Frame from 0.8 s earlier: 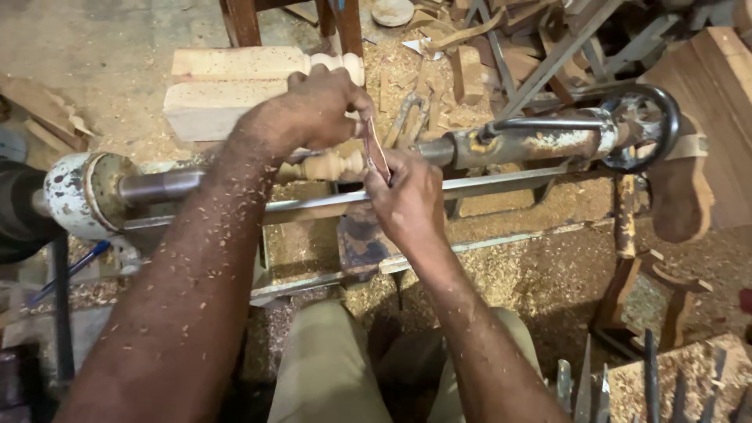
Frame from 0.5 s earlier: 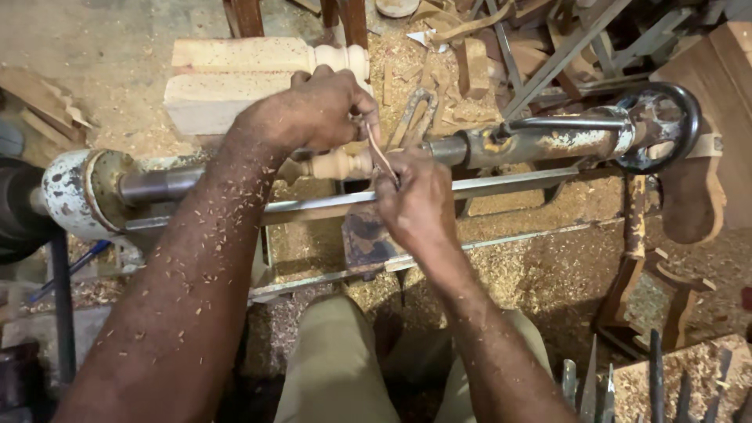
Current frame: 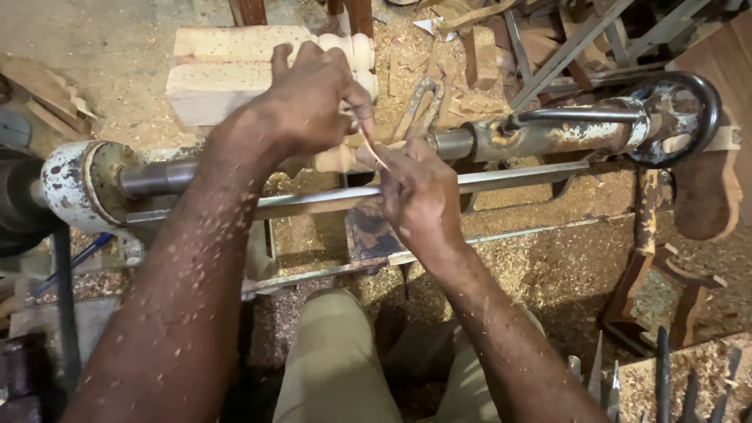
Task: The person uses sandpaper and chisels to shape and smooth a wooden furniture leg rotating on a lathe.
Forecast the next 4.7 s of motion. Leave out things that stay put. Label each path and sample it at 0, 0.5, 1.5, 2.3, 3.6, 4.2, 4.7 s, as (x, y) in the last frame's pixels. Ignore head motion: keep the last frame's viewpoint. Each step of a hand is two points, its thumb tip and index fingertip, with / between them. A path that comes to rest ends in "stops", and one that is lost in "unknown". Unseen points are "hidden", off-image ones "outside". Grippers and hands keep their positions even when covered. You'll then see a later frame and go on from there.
small piece of red sandpaper: (372, 146) (383, 152) (395, 136) (390, 138) (422, 103) (403, 124) (400, 123)
left hand: (341, 137)/(362, 141) (355, 137)/(369, 141) (376, 137)/(372, 129) (363, 141)/(373, 115) (386, 118)/(388, 106) (367, 134)/(373, 118) (373, 132)/(374, 115)
right hand: (387, 158)/(375, 143) (389, 174)/(377, 161) (397, 161)/(401, 148) (392, 160)/(406, 154) (416, 147)/(421, 144) (407, 156)/(413, 155) (397, 154)/(410, 161)

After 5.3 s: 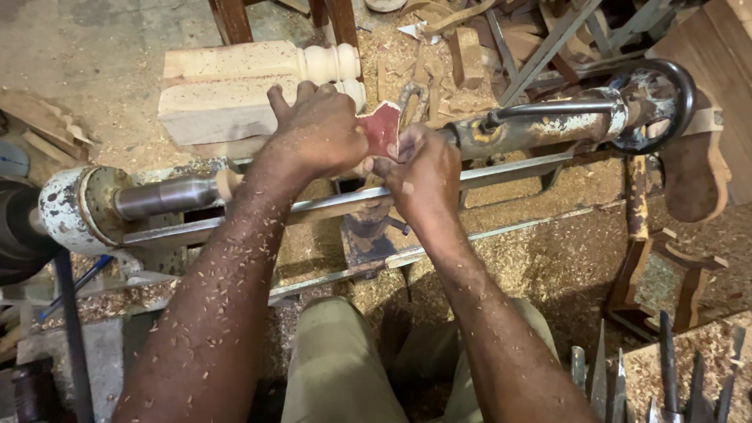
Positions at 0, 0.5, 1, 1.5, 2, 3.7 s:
small piece of red sandpaper: (381, 130) (387, 123) (387, 128) (384, 129) (278, 153) (635, 373)
left hand: (351, 142)/(342, 135) (364, 125)/(352, 119) (380, 129)/(356, 115) (356, 137)/(357, 115) (259, 162)/(268, 138) unknown
right hand: (375, 159)/(395, 158) (377, 156)/(404, 159) (381, 159)/(402, 161) (376, 161)/(400, 163) (279, 181)/(296, 185) (616, 374)/(638, 356)

